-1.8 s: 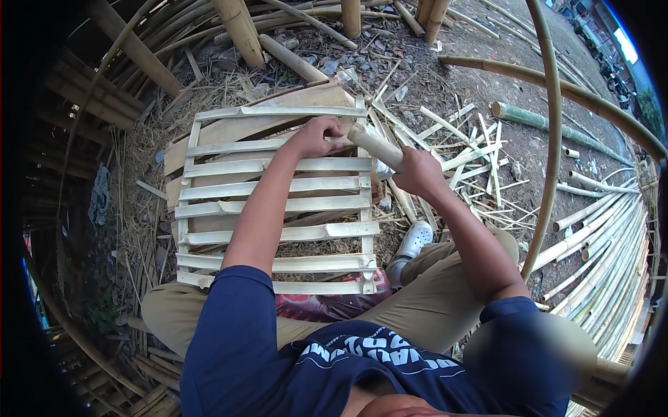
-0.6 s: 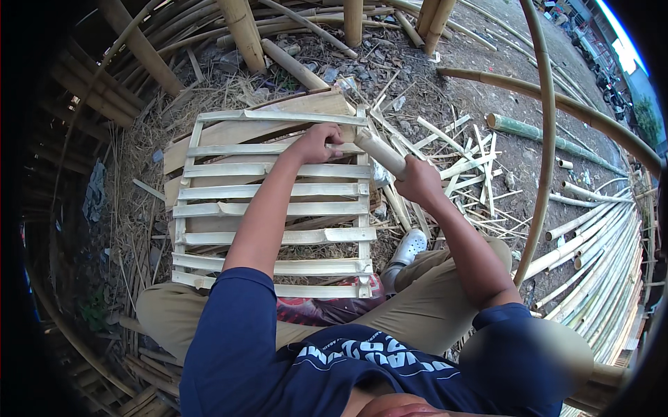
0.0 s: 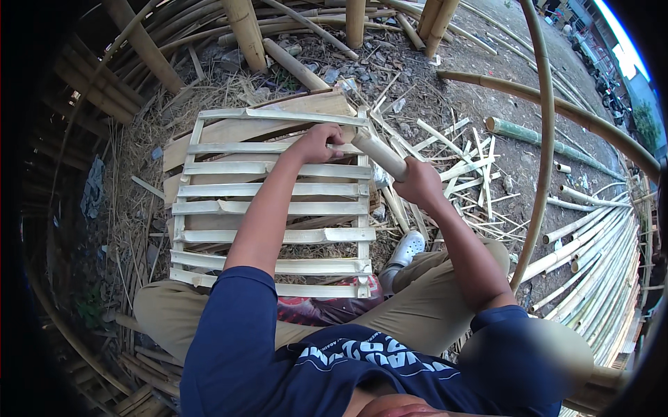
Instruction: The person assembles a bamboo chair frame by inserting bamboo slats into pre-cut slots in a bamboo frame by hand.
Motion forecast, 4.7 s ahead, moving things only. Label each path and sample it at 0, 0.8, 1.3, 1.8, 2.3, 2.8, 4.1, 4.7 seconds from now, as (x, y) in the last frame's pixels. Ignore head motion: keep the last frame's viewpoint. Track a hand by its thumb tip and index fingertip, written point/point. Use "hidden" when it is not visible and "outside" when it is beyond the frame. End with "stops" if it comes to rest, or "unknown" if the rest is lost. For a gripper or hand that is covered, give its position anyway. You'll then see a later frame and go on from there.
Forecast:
short bamboo tube mallet: (385, 157) (385, 154) (387, 147) (383, 149) (378, 148) (368, 145) (372, 140) (365, 138)
left hand: (340, 156)/(336, 145) (335, 158)/(331, 145) (334, 156)/(333, 143) (334, 156)/(332, 144) (334, 157)/(333, 144) (333, 155)/(331, 142) (360, 164)/(342, 159) (357, 160)/(340, 162)
right hand: (401, 182)/(407, 170) (375, 168)/(373, 159) (374, 153)/(372, 149) (369, 156)/(366, 156) (364, 156)/(364, 156) (354, 153)/(357, 152) (355, 147)/(363, 150) (351, 147)/(363, 145)

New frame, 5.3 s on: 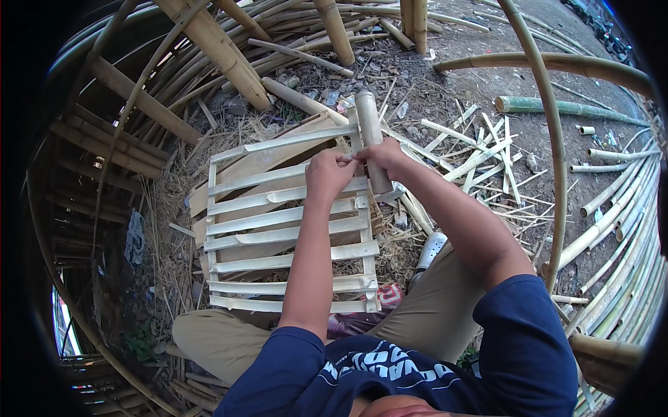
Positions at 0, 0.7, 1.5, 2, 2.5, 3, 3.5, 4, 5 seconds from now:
slatted bamboo frame: (288, 217) (302, 216) (304, 219) (303, 219) (303, 221) stops
short bamboo tube mallet: (373, 144) (390, 148) (401, 150) (407, 168) (405, 160) (395, 174) (418, 141) (403, 155) (405, 166)
left hand: (355, 166)/(346, 166) (361, 166)/(362, 154) (358, 170)/(357, 158) (358, 170)/(356, 161) (356, 171)/(357, 161) (357, 170)/(358, 159) (356, 171)/(358, 161) stops
right hand: (355, 156)/(366, 154) (374, 161)/(384, 157) (413, 173)/(418, 160) (422, 192)/(426, 179) (421, 185)/(424, 174) (420, 184)/(421, 173) (419, 178)/(423, 167) (418, 180)/(427, 169) (421, 186)/(426, 174)

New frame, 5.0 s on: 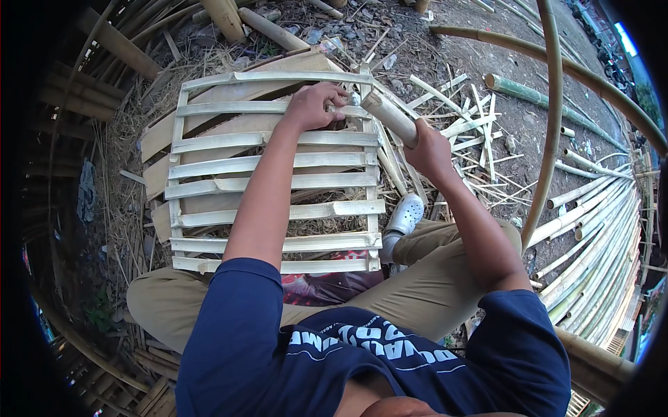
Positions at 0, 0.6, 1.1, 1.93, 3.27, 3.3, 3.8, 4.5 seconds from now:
short bamboo tube mallet: (395, 120) (395, 118) (403, 113) (408, 98) (393, 129) (395, 131) (387, 128) (381, 147)
left hand: (342, 118)/(338, 107) (344, 119)/(341, 109) (344, 118)/(340, 108) (341, 120)/(338, 108) (334, 120)/(335, 103) (330, 124)/(331, 104) (226, 231)/(208, 210) (267, 281)/(271, 248)
right hand: (409, 144)/(416, 133) (414, 141)/(420, 128) (413, 140)/(421, 129) (421, 128)/(430, 117) (389, 144)/(395, 135) (387, 146)/(392, 137) (374, 140)/(377, 135) (368, 166)/(376, 153)

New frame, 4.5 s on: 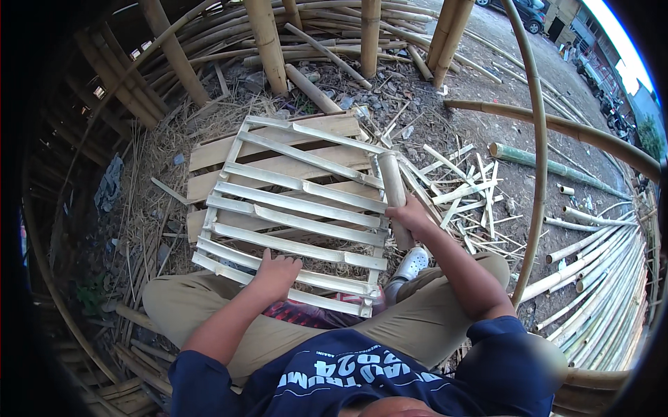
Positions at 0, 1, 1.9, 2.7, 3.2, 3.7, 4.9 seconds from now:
slatted bamboo frame: (297, 211) (299, 211) (296, 211) (298, 206) (300, 204) (300, 192) (292, 210)
short bamboo tube mallet: (396, 199) (395, 190) (405, 174) (403, 176) (404, 172) (405, 156) (400, 153)
left hand: (282, 299)/(292, 270) (356, 167)/(364, 150) (371, 165)/(382, 149) (371, 140)/(382, 127) (374, 147)/(380, 135) (377, 140)/(376, 128) (239, 278)/(236, 279)
right hand: (384, 212)/(391, 205) (384, 207)/(390, 202) (393, 181)/(394, 176) (391, 183)/(391, 178) (391, 179)/(390, 175) (394, 160)/(390, 150) (384, 157)/(389, 156)

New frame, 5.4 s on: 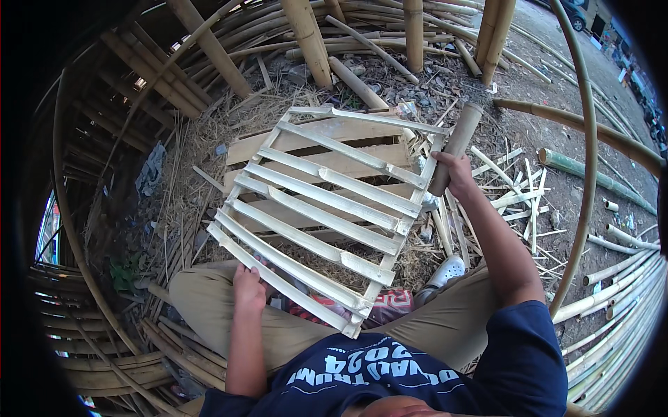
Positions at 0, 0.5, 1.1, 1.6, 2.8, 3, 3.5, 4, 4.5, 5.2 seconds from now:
slatted bamboo frame: (324, 206) (331, 177) (313, 176) (328, 168) stops
short bamboo tube mallet: (455, 149) (476, 175) (431, 226) (433, 213) (424, 199) (419, 194) (411, 179) (424, 172) (412, 169) (406, 171)
left hand: (255, 266)/(250, 254) (234, 202)/(238, 190) (235, 171)/(241, 162) (325, 162)/(330, 149) (383, 221)/(392, 198) (384, 222)/(383, 206) (384, 225)/(372, 214) (383, 227)/(374, 213) (390, 225)/(382, 206) (390, 223)/(382, 196)
right hand: (434, 154)/(441, 149) (453, 174)/(457, 170) (417, 244)/(420, 230) (418, 226)/(422, 217) (406, 203)/(405, 201) (403, 198)/(401, 198) (400, 193)/(402, 188) (414, 189)/(416, 183) (401, 187)/(405, 177) (399, 193)/(402, 177)

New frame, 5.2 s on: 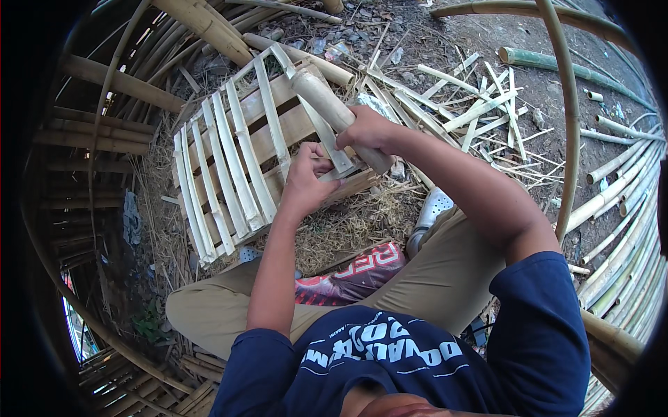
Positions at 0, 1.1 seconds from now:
short bamboo tube mallet: (340, 119) (356, 112)
left hand: (341, 182)/(321, 156) (355, 176)/(338, 153)
right hand: (339, 146)/(339, 126) (352, 139)/(354, 120)

